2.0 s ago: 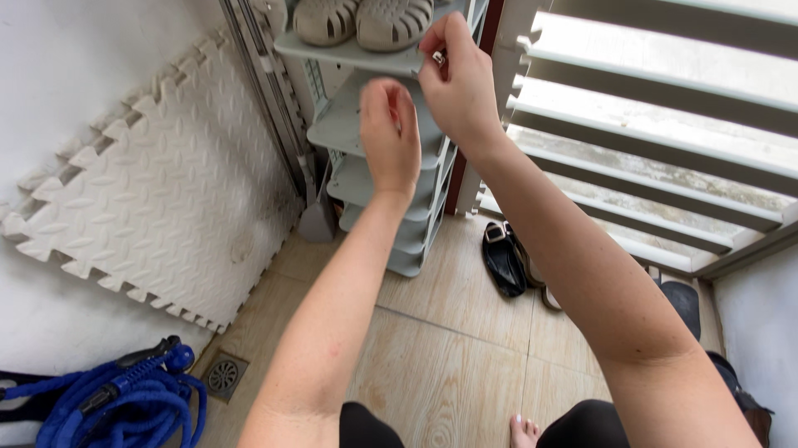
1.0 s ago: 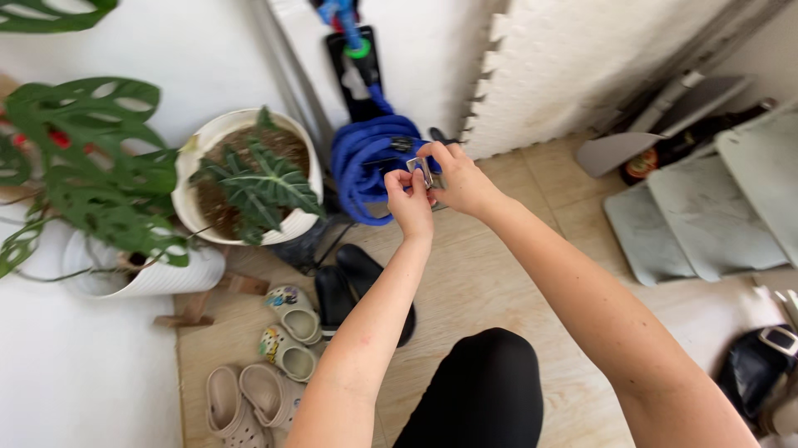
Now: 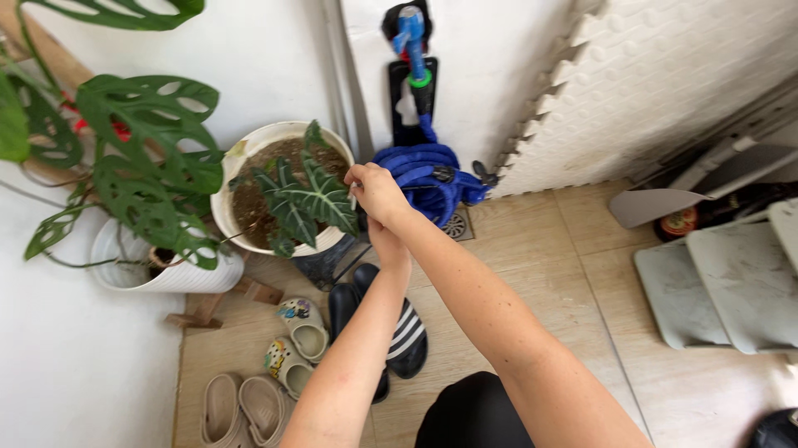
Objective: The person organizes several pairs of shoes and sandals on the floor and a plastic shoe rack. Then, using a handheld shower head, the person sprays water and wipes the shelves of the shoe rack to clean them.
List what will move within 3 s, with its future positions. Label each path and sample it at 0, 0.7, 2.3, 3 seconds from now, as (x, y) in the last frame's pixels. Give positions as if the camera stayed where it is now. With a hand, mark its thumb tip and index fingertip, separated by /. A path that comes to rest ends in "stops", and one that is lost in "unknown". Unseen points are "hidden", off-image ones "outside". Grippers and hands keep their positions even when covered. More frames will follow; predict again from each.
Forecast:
left hand: (389, 209)/(387, 203) outside outside outside
right hand: (356, 184)/(350, 178) outside unknown

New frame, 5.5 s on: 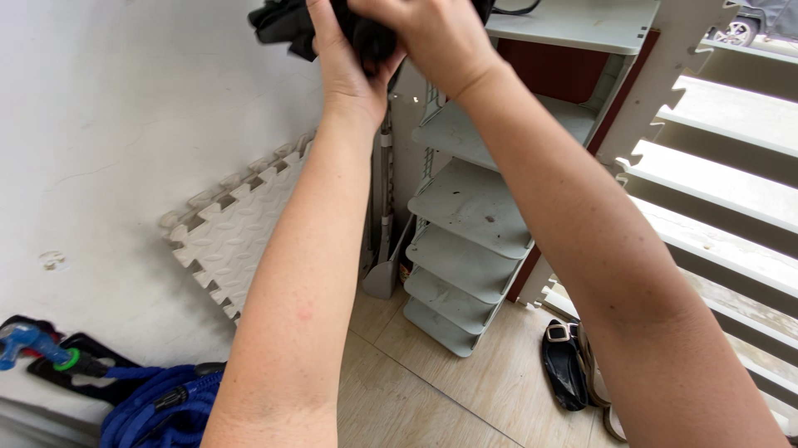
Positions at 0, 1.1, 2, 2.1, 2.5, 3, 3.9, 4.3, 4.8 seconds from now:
black and green folding umbrella: (355, 25) outside outside outside outside stops
grey long-handled broom and dustpan set: (383, 268) (383, 268) (383, 268) (383, 268) (383, 268) (383, 268) (389, 242) (368, 248) (319, 323)
left hand: outside/(355, 1) outside outside outside (246, 419)/(233, 412) (368, 316)/(362, 300) (352, 210)/(346, 194) (341, 222)/(322, 211) (296, 291)/(265, 282)
right hand: (391, 29)/(365, 21) (32, 414)/(14, 377) outside outside (263, 402)/(266, 400) (382, 282)/(383, 278) (364, 156)/(370, 144) (321, 174)/(322, 164) (261, 259)/(263, 245)

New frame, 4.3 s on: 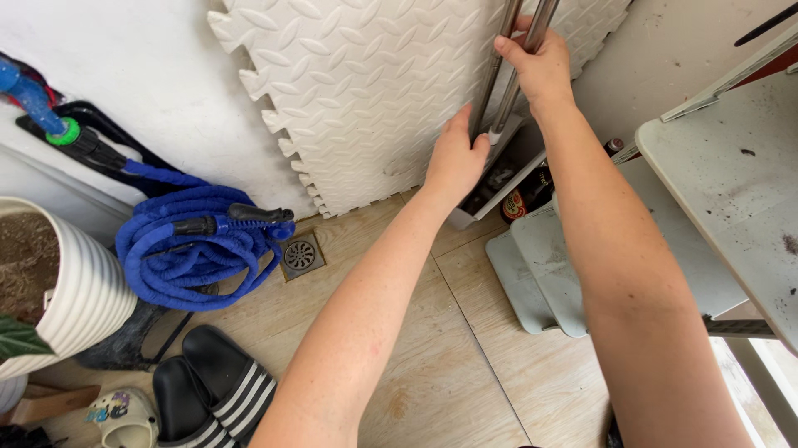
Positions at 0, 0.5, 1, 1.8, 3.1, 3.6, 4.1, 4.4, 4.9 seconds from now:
grey long-handled broom and dustpan set: (489, 189) (377, 242) (356, 234) (330, 239) (321, 241) (339, 234) (355, 226) stops
left hand: (481, 135)/(465, 102) (370, 183)/(342, 148) (331, 160)/(327, 156) (384, 153)/(375, 146) outside outside (382, 175)/(386, 177) (450, 177)/(450, 175) (510, 187)/(509, 173)
right hand: (498, 40)/(511, 24) (351, 124)/(363, 104) (302, 161)/(332, 113) (371, 141)/(383, 101) outside (278, 33)/outside (380, 152)/(385, 143) (453, 167)/(471, 153) (547, 179)/(573, 168)

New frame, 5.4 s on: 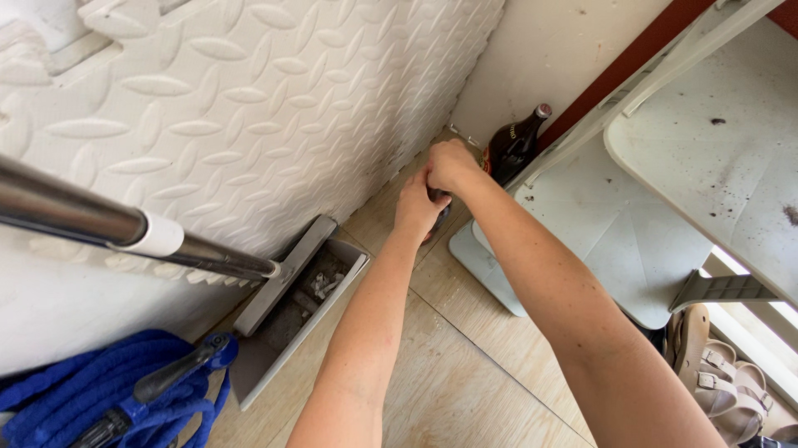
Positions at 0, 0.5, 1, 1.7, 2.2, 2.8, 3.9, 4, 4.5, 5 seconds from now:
brown glass bottle without cap: (436, 212) (420, 190) (419, 195) (402, 233) (364, 340) outside outside stops
brown glass bottle with cap: (514, 146) (486, 159) (483, 157) (435, 214) (408, 311) outside outside stops
blue hose with spray nozzle: (181, 371) (181, 371) (181, 371) (181, 371) (181, 371) (181, 371) (113, 396) (116, 396) (29, 352) (82, 393)
left hand: (444, 196)/(428, 165) (436, 182)/(423, 164) (442, 187)/(429, 166) (408, 224)/(398, 207) (372, 326)/(360, 305) outside outside outside outside outside
right hand: (438, 180)/(439, 164) (488, 133)/(529, 95) (487, 138)/(505, 111) (441, 192)/(433, 173) (401, 279)/(395, 269) outside (147, 360)/(167, 366) (151, 340)/(164, 363) outside (60, 421)/(49, 427)

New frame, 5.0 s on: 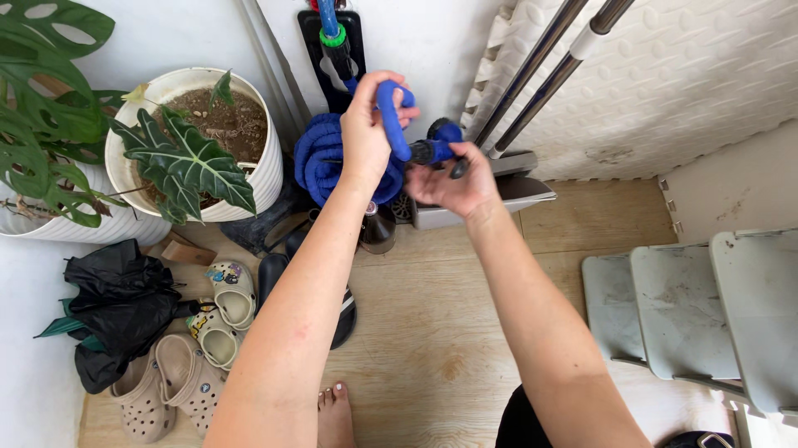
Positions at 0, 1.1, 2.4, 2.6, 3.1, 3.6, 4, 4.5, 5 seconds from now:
blue hose with spray nozzle: (439, 143) (399, 106) (533, 55) (512, 75) (497, 158) (680, 241) (744, 303) (757, 304) (766, 294)
left hand: (402, 95)/(403, 88) (346, 144)/(339, 143) (383, 146)/(389, 129) (365, 86)/(360, 70) (382, 135)/(373, 113) (623, 236)/(590, 231) (792, 266)/(775, 264) outside/(792, 264) outside
right hand: (451, 142)/(428, 143) (387, 132)/(372, 108) (498, 59)/(519, 24) (488, 87)/(503, 52) (487, 119)/(487, 116) (660, 194)/(669, 213) (726, 292)/(718, 299) (733, 307)/(712, 300) (748, 296)/(721, 278)

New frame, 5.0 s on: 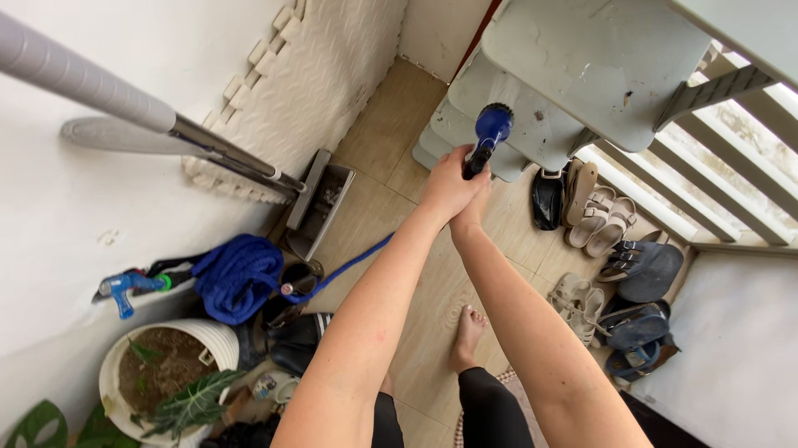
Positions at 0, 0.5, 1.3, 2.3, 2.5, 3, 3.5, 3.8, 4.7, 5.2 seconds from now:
blue hose with spray nozzle: (489, 134) (496, 111) (487, 119) (606, 85) (622, 86) (598, 84) (591, 88) (588, 94) (597, 102) (599, 131)
left hand: (488, 174)/(471, 147) (498, 143)/(480, 107) (471, 135)/(469, 116) (573, 99)/(560, 98) (589, 99)/(574, 104) (566, 100)/(550, 100) (565, 104)/(546, 101) (558, 110)/(541, 110) (562, 136)/(556, 122) (556, 152)/(556, 139)
right hand: (476, 165)/(461, 159) (475, 121)/(470, 116) (574, 101)/(567, 101) (567, 90)/(583, 65) (580, 88)/(599, 59) (576, 60)/(579, 41) (556, 37)/(566, 12) (604, 63)/(607, 58) (582, 64)/(599, 46) (659, 24)/(651, 22)

